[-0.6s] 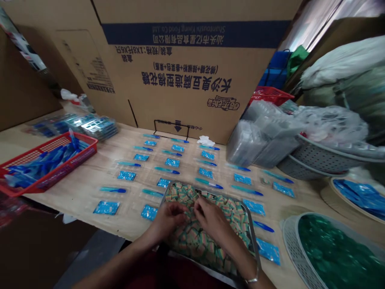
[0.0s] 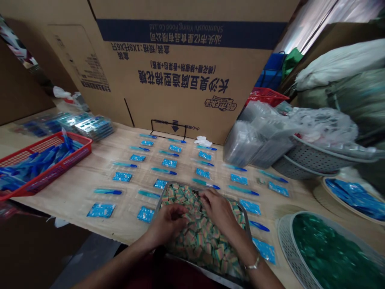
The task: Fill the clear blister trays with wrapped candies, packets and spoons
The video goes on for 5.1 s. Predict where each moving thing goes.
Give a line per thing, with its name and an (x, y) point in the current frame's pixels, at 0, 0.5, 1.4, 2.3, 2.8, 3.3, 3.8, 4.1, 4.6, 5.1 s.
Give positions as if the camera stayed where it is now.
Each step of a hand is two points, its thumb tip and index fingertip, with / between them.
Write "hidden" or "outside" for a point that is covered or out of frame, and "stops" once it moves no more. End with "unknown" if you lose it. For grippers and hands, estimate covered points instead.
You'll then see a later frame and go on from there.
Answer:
wrapped orange-green candy: (186, 215) (189, 213) (233, 190) (234, 191) (224, 174) stops
left hand: (189, 223)/(188, 216) (193, 216)/(189, 213) (192, 218)/(188, 197) (189, 215)/(188, 200) (185, 214)/(185, 200) (193, 203)/(194, 207) (197, 202)/(197, 203) (191, 208)/(196, 204) (194, 213)/(194, 211) (190, 215)/(189, 208)
right hand: (201, 200)/(197, 202) (190, 217)/(193, 219) (227, 192)/(229, 193) (235, 189)/(236, 191) (222, 171)/(224, 171) (228, 174)/(225, 172) (204, 204)/(202, 206) (206, 208)/(202, 211) (199, 213)/(194, 214) (206, 205)/(202, 208)

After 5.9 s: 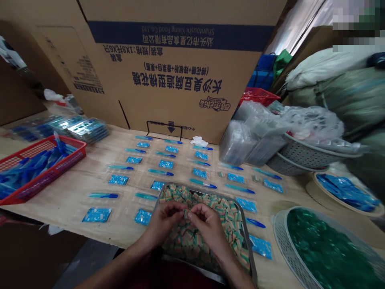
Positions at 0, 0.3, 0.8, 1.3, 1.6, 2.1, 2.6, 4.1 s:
wrapped orange-green candy: (187, 214) (187, 214) (188, 212) (184, 215) (183, 213) (184, 214) (181, 178) (187, 170)
left hand: (187, 214)/(185, 209) (187, 216)/(186, 211) (186, 213)/(183, 210) (185, 215)/(182, 210) (185, 215)/(183, 211) (189, 217)/(184, 214) (183, 184)/(183, 173) (194, 210)/(192, 212)
right hand: (187, 212)/(190, 216) (190, 211)/(189, 216) (191, 213)/(192, 213) (190, 223)/(188, 227) (191, 234)/(186, 234) (190, 215)/(187, 214) (188, 177)/(187, 177) (201, 210)/(200, 211)

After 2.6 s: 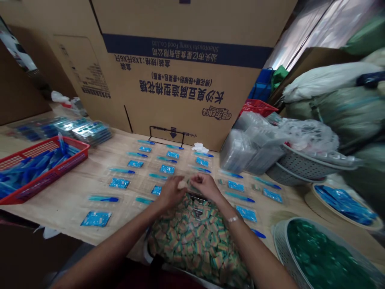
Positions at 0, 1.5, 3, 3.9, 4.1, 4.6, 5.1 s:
wrapped orange-green candy: (183, 184) (188, 176) stops
left hand: (184, 190)/(185, 179) (196, 217)/(193, 219) (196, 232)/(192, 228) (195, 224)/(192, 217) (195, 225)/(192, 218) (194, 224)/(188, 216) (193, 220)/(187, 216)
right hand: (190, 184)/(188, 184) (203, 218)/(202, 219) (199, 221)/(195, 225) (193, 220)/(194, 226) (195, 222)/(192, 220) (196, 215)/(199, 220) (191, 218)/(194, 223)

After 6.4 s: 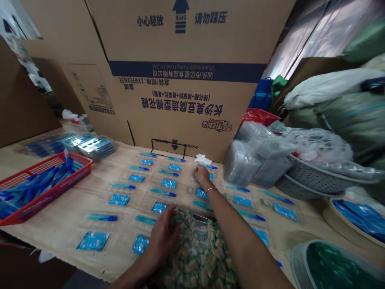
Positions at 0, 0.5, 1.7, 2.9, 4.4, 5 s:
metal tray of wrapped candies: (196, 250) (203, 264) (213, 194) stops
left hand: (175, 225)/(175, 208) (157, 232)/(158, 222) (185, 178)/(184, 177) (219, 208)/(215, 207) (217, 211)/(211, 207) (219, 218)/(216, 214)
right hand: (192, 171)/(194, 168) (243, 224)/(242, 227) (249, 202)/(244, 197) (219, 207)/(214, 205) (228, 205)/(225, 203) (215, 215)/(216, 218)

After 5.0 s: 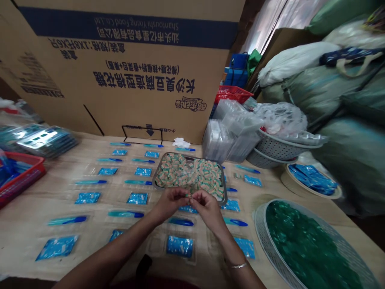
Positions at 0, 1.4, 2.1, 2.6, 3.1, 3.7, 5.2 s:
wrapped orange-green candy: (189, 197) (223, 213) (218, 248) stops
left hand: (193, 200)/(191, 196) (207, 245)/(212, 237) (211, 253)/(217, 244) (216, 231)/(217, 226) (201, 188)/(202, 190) (200, 184)/(195, 184) (193, 186)/(193, 183)
right hand: (189, 197)/(192, 199) (225, 213)/(226, 212) (223, 246)/(214, 246) (224, 233)/(218, 235) (206, 179)/(202, 179) (199, 180)/(199, 183) (200, 187)/(200, 188)

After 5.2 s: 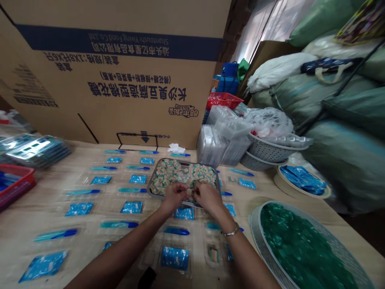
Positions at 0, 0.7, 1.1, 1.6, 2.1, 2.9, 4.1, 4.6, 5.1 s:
wrapped orange-green candy: (189, 191) (189, 188) (186, 188) (188, 188) (188, 188) (187, 190) (177, 190) (137, 234) (151, 263)
left hand: (189, 193)/(189, 189) (191, 187)/(188, 186) (188, 186)/(184, 185) (190, 188)/(185, 187) (191, 191)/(188, 188) (190, 192)/(187, 188) (178, 197)/(176, 189) (139, 239)/(138, 232) (149, 263)/(155, 267)
right hand: (196, 193)/(195, 195) (190, 187)/(192, 194) (195, 191)/(193, 191) (193, 190)/(190, 193) (191, 187)/(189, 189) (200, 187)/(196, 189) (187, 200)/(184, 203) (178, 215)/(177, 221) (179, 214)/(178, 217)

